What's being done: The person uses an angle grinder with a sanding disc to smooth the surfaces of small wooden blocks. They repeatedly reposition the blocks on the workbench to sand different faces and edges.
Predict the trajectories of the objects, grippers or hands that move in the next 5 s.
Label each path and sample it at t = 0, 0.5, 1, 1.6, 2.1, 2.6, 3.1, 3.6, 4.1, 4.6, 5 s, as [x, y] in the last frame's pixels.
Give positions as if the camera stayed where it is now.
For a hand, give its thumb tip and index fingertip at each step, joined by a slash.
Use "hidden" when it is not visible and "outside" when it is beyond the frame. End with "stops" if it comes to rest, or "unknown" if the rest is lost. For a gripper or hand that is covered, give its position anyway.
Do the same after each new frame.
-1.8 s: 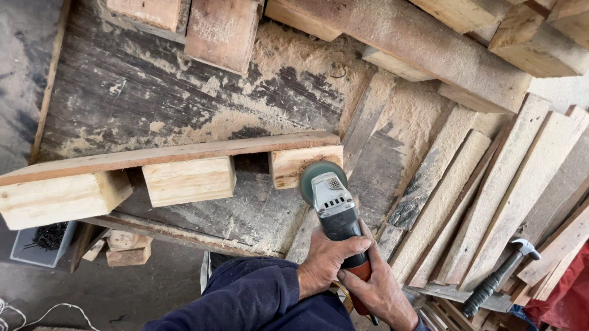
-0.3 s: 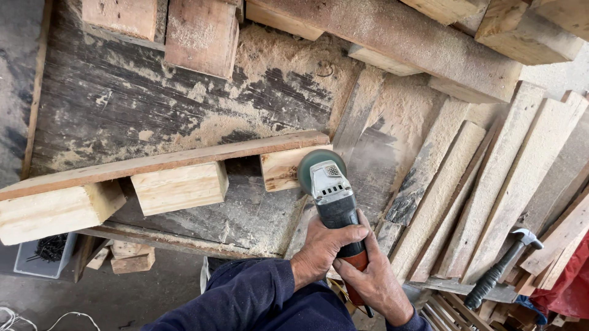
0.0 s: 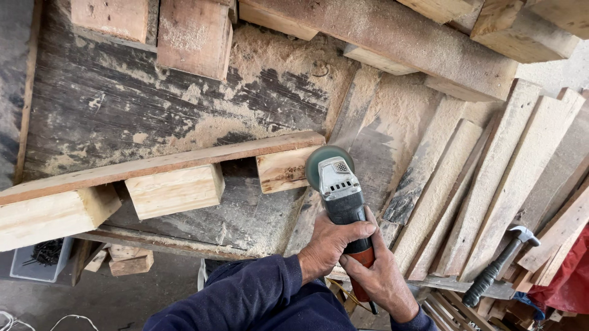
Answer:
angle grinder with sanding disc: [346, 210] [340, 214] [331, 219] [353, 216] [318, 223] [325, 226] [346, 222] [322, 220] [330, 230] [328, 225] [328, 234]
left hand: [370, 227]/[367, 219] [363, 231]/[361, 220] [354, 234]/[352, 223] [375, 234]/[374, 227] [340, 242]/[338, 230] [347, 241]/[344, 230] [369, 242]/[366, 234] [345, 238]/[341, 227] [354, 247]/[350, 234] stops
right hand: [344, 256]/[366, 214] [337, 261]/[356, 225] [330, 264]/[353, 212] [348, 262]/[365, 232] [319, 272]/[342, 217] [325, 272]/[348, 218] [341, 268]/[363, 231] [323, 270]/[346, 219] [327, 277]/[344, 239] stops

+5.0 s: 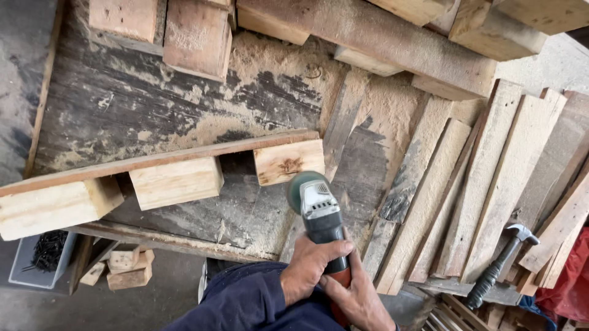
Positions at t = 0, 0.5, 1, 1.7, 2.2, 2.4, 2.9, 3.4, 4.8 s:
angle grinder with sanding disc: [325, 230] [335, 227] [330, 213] [317, 229] [310, 234] [310, 235] [312, 233] [324, 229] [334, 229]
left hand: [350, 241]/[345, 230] [358, 244]/[354, 235] [355, 228]/[350, 220] [342, 243]/[337, 235] [332, 245]/[326, 234] [333, 247]/[328, 236] [336, 245]/[331, 236] [346, 243]/[341, 232] [358, 242]/[354, 234]
right hand: [323, 273]/[339, 239] [330, 271]/[346, 240] [331, 258]/[345, 226] [319, 277]/[336, 238] [310, 278]/[329, 226] [310, 279]/[327, 233] [313, 276]/[328, 236] [321, 272]/[337, 235] [330, 272]/[344, 237]

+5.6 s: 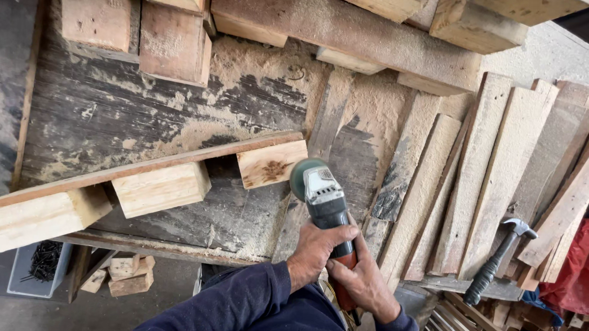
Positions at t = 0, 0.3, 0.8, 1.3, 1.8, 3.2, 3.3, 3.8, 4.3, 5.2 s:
angle grinder with sanding disc: [329, 217] [328, 239] [285, 230] [351, 232] [330, 241] [339, 230] [341, 229] [324, 241] [294, 257] [271, 240]
wooden plank with three attached blocks: [158, 180] [158, 180] [158, 180] [158, 180] [158, 180] [98, 188] [128, 175] [152, 163] [186, 128] [171, 161]
left hand: [353, 232]/[348, 224] [350, 254]/[345, 246] [307, 241]/[304, 231] [367, 260]/[363, 241] [336, 285]/[337, 252] [97, 173]/[25, 190] [133, 180]/[100, 188] [166, 185]/[176, 122] [206, 147]/[193, 91] [243, 267]/[239, 240]
right hand: [330, 262]/[341, 228] [323, 281]/[339, 245] [288, 275]/[303, 223] [331, 266]/[349, 245] [322, 253]/[329, 230] [332, 243]/[325, 226] [336, 242]/[331, 223] [315, 253]/[307, 238] [282, 267]/[280, 250] [251, 264]/[275, 230]

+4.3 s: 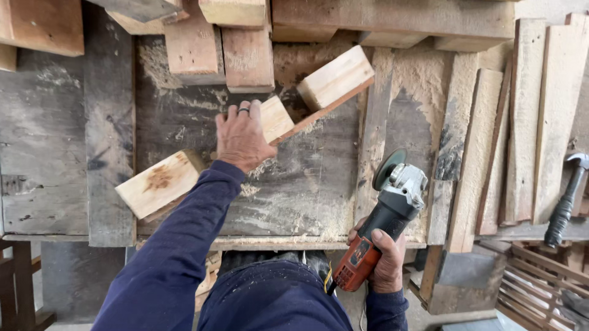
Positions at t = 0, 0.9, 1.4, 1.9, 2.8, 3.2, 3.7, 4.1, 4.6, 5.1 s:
angle grinder with sanding disc: [383, 223] [350, 217] [338, 203] [374, 187] [338, 208] [218, 252] [205, 249] [233, 235] [276, 220] [306, 206]
wooden plank with three attached blocks: [258, 131] [256, 161] stops
left hand: [276, 146]/[257, 98] [339, 241]/[320, 224] [359, 204]/[353, 195] [398, 189]/[390, 179] [361, 215]/[355, 201] [240, 246]/[236, 235] [220, 241]/[219, 230] [248, 229]/[250, 219] [294, 216]/[291, 206] [324, 203]/[320, 194]
right hand: [377, 232]/[365, 222] [339, 241]/[349, 210] [334, 225]/[340, 196] [373, 210]/[376, 183] [342, 236]/[341, 203] [229, 277]/[219, 232] [212, 273]/[209, 233] [243, 264]/[241, 219] [285, 246]/[283, 207] [318, 233]/[313, 194]

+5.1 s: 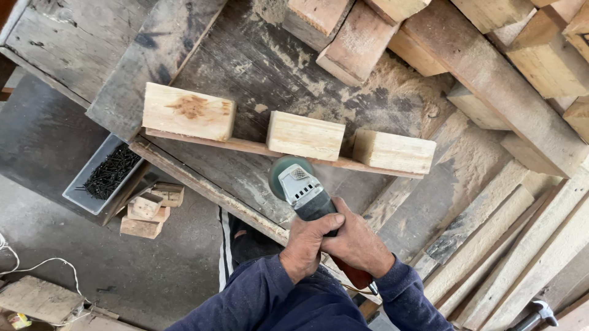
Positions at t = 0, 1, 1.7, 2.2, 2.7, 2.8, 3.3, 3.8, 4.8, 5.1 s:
angle grinder with sanding disc: [316, 210] [401, 231] [389, 227] [347, 226] [378, 266] [379, 269] [360, 293] [396, 330] outside outside
wooden plank with three attached blocks: [306, 141] [306, 141] [306, 141] [306, 141] [306, 141] [306, 141] [303, 138] [347, 168] [360, 219] [349, 228]
left hand: [337, 218]/[333, 207] [422, 247]/[414, 237] [408, 243]/[400, 227] [363, 245]/[361, 233] [345, 240]/[345, 218] [318, 195]/[321, 154] [296, 162]/[316, 113] [322, 188]/[364, 151] [359, 256]/[400, 214] [334, 292]/[384, 258]
right hand: [314, 241]/[326, 202] [395, 254]/[404, 234] [382, 249]/[396, 222] [337, 249]/[353, 221] [363, 271]/[374, 264] [367, 269]/[374, 263] [350, 292]/[353, 285] outside/[387, 320] outside/[370, 318] outside

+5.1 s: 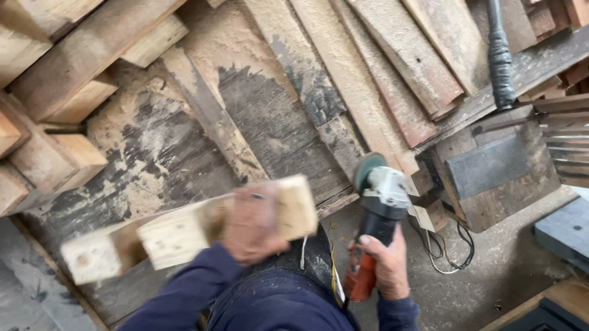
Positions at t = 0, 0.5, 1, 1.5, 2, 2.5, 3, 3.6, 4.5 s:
angle grinder with sanding disc: [377, 225] outside outside [353, 324] [294, 307] [291, 308] [285, 310] [282, 308] [293, 292]
wooden plank with three attached blocks: [184, 234] [227, 226] [242, 207] [215, 232] [224, 228] [232, 239] [222, 238] stops
left hand: [290, 248]/[273, 187] [333, 244]/[341, 200] [313, 269]/[345, 247] [312, 265]/[323, 217] [315, 220]/[300, 224] [319, 228]/[305, 225] [305, 232]/[292, 228] [303, 231]/[289, 227] [305, 233]/[290, 232]
right hand: [364, 237]/[373, 219] outside/[391, 320] outside outside/[348, 310] [288, 315]/[288, 299] [286, 314]/[284, 299] [280, 317]/[279, 298] [280, 312]/[277, 297] [290, 298]/[283, 291]

